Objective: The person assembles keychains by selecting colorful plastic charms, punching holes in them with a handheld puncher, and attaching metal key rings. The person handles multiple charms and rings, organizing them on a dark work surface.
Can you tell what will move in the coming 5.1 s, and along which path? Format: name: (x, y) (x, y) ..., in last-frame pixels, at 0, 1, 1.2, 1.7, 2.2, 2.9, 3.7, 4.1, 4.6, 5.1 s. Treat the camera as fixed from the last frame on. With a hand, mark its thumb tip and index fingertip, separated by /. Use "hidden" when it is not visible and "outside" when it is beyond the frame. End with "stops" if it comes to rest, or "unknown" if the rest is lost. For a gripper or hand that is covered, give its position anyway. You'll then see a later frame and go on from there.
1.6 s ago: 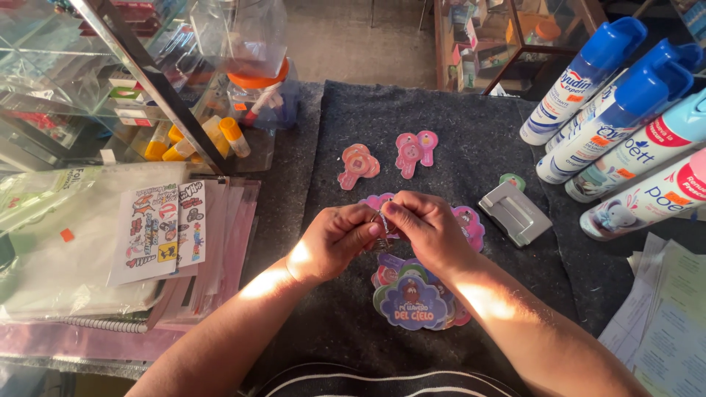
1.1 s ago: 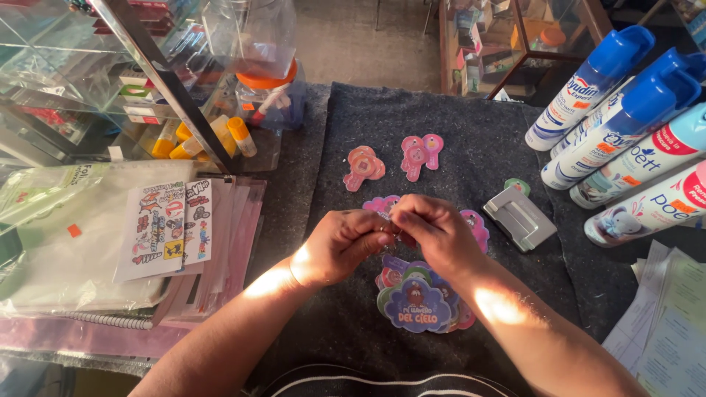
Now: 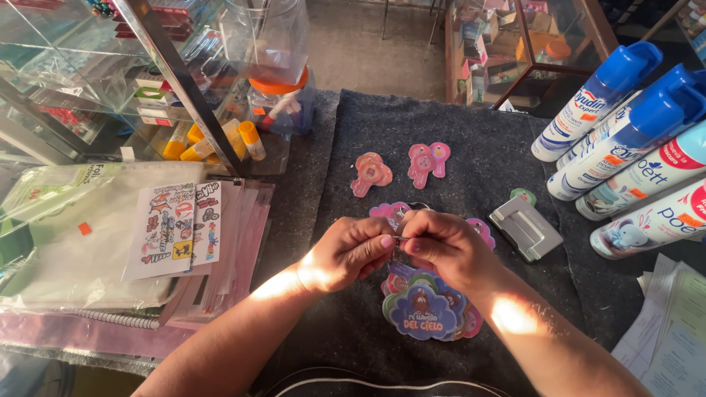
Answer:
magenta cloud charm: (481, 234) (481, 234) (481, 234) (481, 234) (481, 234) (475, 245) (458, 288) (450, 293) (451, 289) (413, 258)
metal key ring: (398, 239) (400, 221) (400, 220) (420, 232) (388, 214) (405, 238) (421, 253) (425, 259) (419, 252) (405, 237)
bunch of metal key rings: (394, 251) (395, 235) (370, 249) (335, 268) stops
left hand: (392, 238)/(386, 261) (397, 241)/(400, 227) (387, 229)/(389, 224) (343, 239)/(344, 234) (382, 217)/(384, 216) (402, 243)/(400, 247) (410, 258)/(413, 253) (411, 265)/(416, 262) (412, 250)/(414, 244) (400, 232)/(403, 227)
right hand: (407, 243)/(408, 250) (417, 216)/(418, 226) (407, 219)/(409, 230) (415, 220)/(422, 232) (424, 211)/(419, 199) (471, 244)/(476, 216) (441, 260)/(434, 253) (429, 267)/(423, 262) (437, 262)/(428, 257) (456, 243)/(452, 235)

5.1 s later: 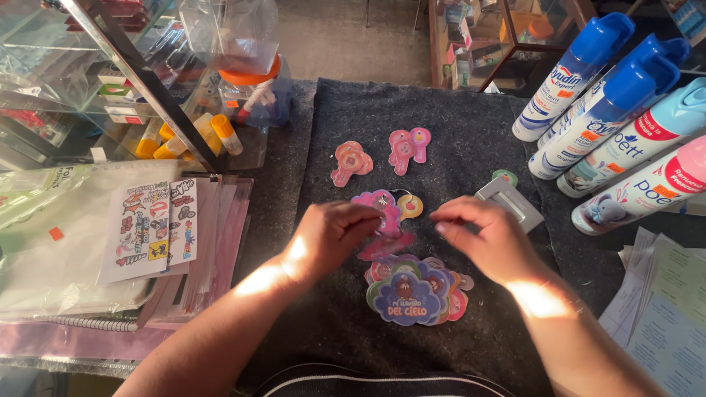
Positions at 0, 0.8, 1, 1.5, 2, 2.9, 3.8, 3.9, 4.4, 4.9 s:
gray hole puncher: (512, 205) (512, 205) (512, 205) (512, 205) (512, 205) (507, 206) (534, 218) stops
magenta cloud charm: (386, 244) (397, 230) (400, 253) (476, 193) (466, 165) (460, 171) stops
metal key ring: (383, 224) (397, 222) (401, 222) (440, 183) (443, 176) (442, 186) stops
blue cloud charm: (406, 298) (406, 298) (406, 298) (406, 298) (406, 298) (406, 298) (409, 290) (408, 281) (412, 272) (421, 248)
left hand: (379, 219)/(382, 214) (393, 225)/(396, 216) (397, 218)/(399, 210) (434, 183)/(434, 176) (439, 185)/(435, 182) (411, 173)/(411, 172) (402, 285)/(391, 256) (404, 274)/(390, 254) (401, 256)/(397, 248) (438, 233)/(431, 230)
right hand: (436, 227)/(432, 220) (405, 275)/(402, 223) (416, 257)/(409, 245) (484, 172)/(478, 155) (465, 147)/(457, 139) (501, 201)/(504, 174) (411, 320)/(420, 260) (414, 305)/(423, 257) (431, 269)/(435, 257) (442, 257)/(438, 242)

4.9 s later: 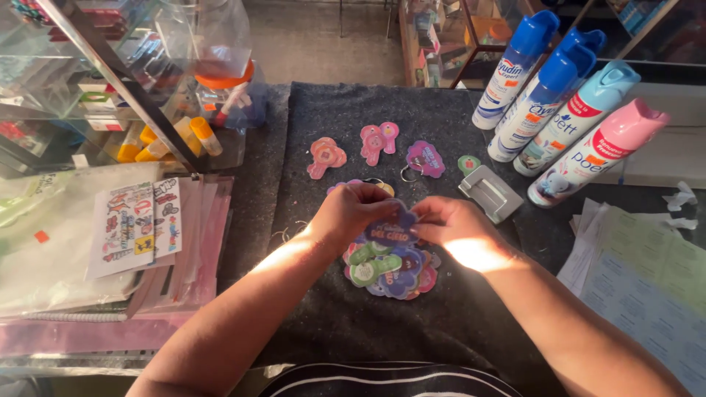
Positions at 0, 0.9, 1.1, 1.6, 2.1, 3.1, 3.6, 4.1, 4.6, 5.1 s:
gray hole puncher: (491, 194) (486, 191) (485, 191) (446, 193) (432, 198) (426, 205) stops
blue cloud charm: (389, 225) (396, 209) (395, 210) (390, 212) (389, 212) (391, 204) (392, 207) stops
right hand: (409, 233)/(405, 220) (455, 186)/(464, 170) (476, 191)/(499, 186) (449, 192)/(452, 186) (426, 215)/(446, 178) (423, 235)/(439, 184) (423, 240)/(440, 191) (423, 239)/(441, 192) (425, 236)/(437, 190) (427, 229)/(437, 199)

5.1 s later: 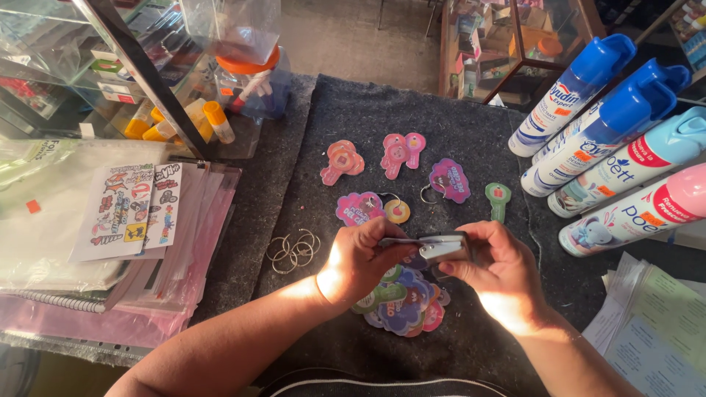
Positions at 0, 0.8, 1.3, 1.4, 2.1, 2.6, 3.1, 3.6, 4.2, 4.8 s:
gray hole puncher: (445, 249) (513, 256) (506, 245) (506, 244) (513, 250) (520, 254) stops
blue cloud charm: (403, 240) (402, 238) (398, 226) (393, 220) (362, 188) (362, 184) (381, 209) (389, 224) (411, 237) (421, 245)
green key charm: (389, 273) (389, 273) (389, 273) (389, 273) (389, 273) (389, 273) (389, 273) (404, 285) (453, 235) (514, 192)
green key charm: (376, 296) (376, 296) (376, 296) (376, 296) (376, 296) (376, 296) (376, 296) (376, 296) (376, 296) (396, 306)
left hand: (414, 249)/(404, 246) (406, 232)/(402, 230) (399, 220)/(393, 221) (395, 217)/(390, 215) (360, 183)/(357, 179) (359, 185)/(358, 176) (376, 206)/(375, 204) (384, 221)/(383, 210) (403, 250)/(404, 211) (418, 308)/(416, 265)
right hand: (442, 268)/(458, 235) (508, 253)/(515, 234) (506, 237)/(501, 214) (503, 236)/(497, 220) (456, 221)/(455, 217) (437, 247)/(434, 246) (378, 317)/(386, 247) (411, 288)/(405, 268) (466, 251)/(455, 235) (522, 182)/(521, 175)

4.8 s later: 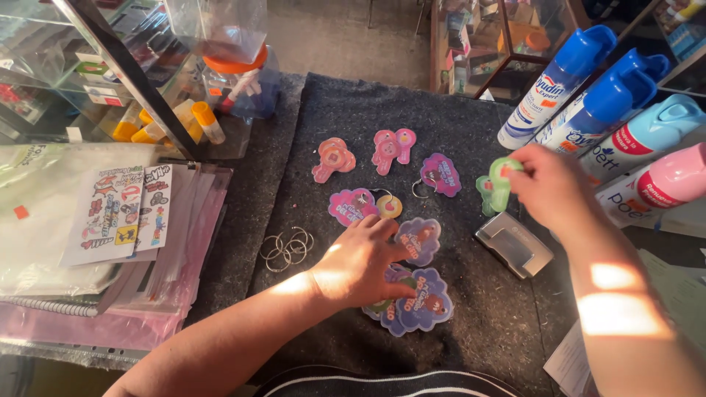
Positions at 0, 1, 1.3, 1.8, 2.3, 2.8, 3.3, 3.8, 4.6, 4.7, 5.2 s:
green key charm: (485, 193) (485, 186) (455, 137) (435, 135) stops
green key charm: (502, 181) (486, 182) (455, 134) (435, 132) stops
green key charm: (388, 296) (390, 274) (385, 277) stops
stack of pink key charms: (384, 150) (384, 150) (384, 150) (384, 150) (378, 149) (356, 129) hidden hidden hidden hidden hidden
stack of orange key charms: (333, 158) (333, 158) (333, 158) (333, 158) (333, 158) (333, 158) (324, 158) (315, 141) (318, 148) (318, 148) (313, 154)
left hand: (412, 299)/(409, 257) (407, 277)/(400, 263) (405, 271)/(396, 259) (403, 263)/(393, 261) (401, 265)/(394, 262) (402, 265)/(394, 264) (402, 266)/(393, 265) (402, 265)/(395, 264) (400, 262)/(396, 263) stops
right hand: (511, 172)/(510, 166) (484, 172)/(485, 169) (457, 125)/(457, 113) (430, 124)/(437, 107) (381, 151)/(378, 136) (358, 124)/(348, 108) (336, 159)/(329, 146) (325, 132)/(316, 128) (327, 132)/(325, 137) (332, 139)/(320, 132) (326, 147)/(307, 133)

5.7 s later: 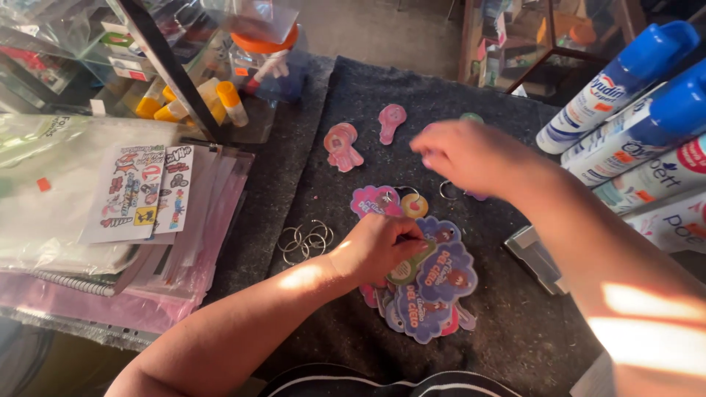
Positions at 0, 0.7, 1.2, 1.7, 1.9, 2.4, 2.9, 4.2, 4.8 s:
gray hole puncher: (535, 259) (535, 259) (535, 259) (535, 259) (535, 259) (545, 256) (503, 226) (471, 243) (475, 245)
blue cloud charm: (447, 273) (466, 231) (438, 232) (432, 223) (427, 225) (419, 216) (421, 216) (420, 224) (421, 225)
left hand: (422, 246)/(422, 242) (424, 245)/(423, 234) (430, 235)/(417, 241) (428, 227)/(411, 238) (444, 231)/(427, 238) (421, 223)/(425, 215) (421, 223)/(422, 218) (431, 242)/(428, 235) (438, 244)/(431, 239)
right hand: (424, 161)/(425, 158) (467, 221)/(458, 203) (444, 241)/(441, 211) (460, 225)/(464, 206) (459, 228)/(458, 208) (530, 256)/(554, 241) (487, 249)/(515, 209) (447, 281)/(487, 226) (453, 265)/(479, 240)

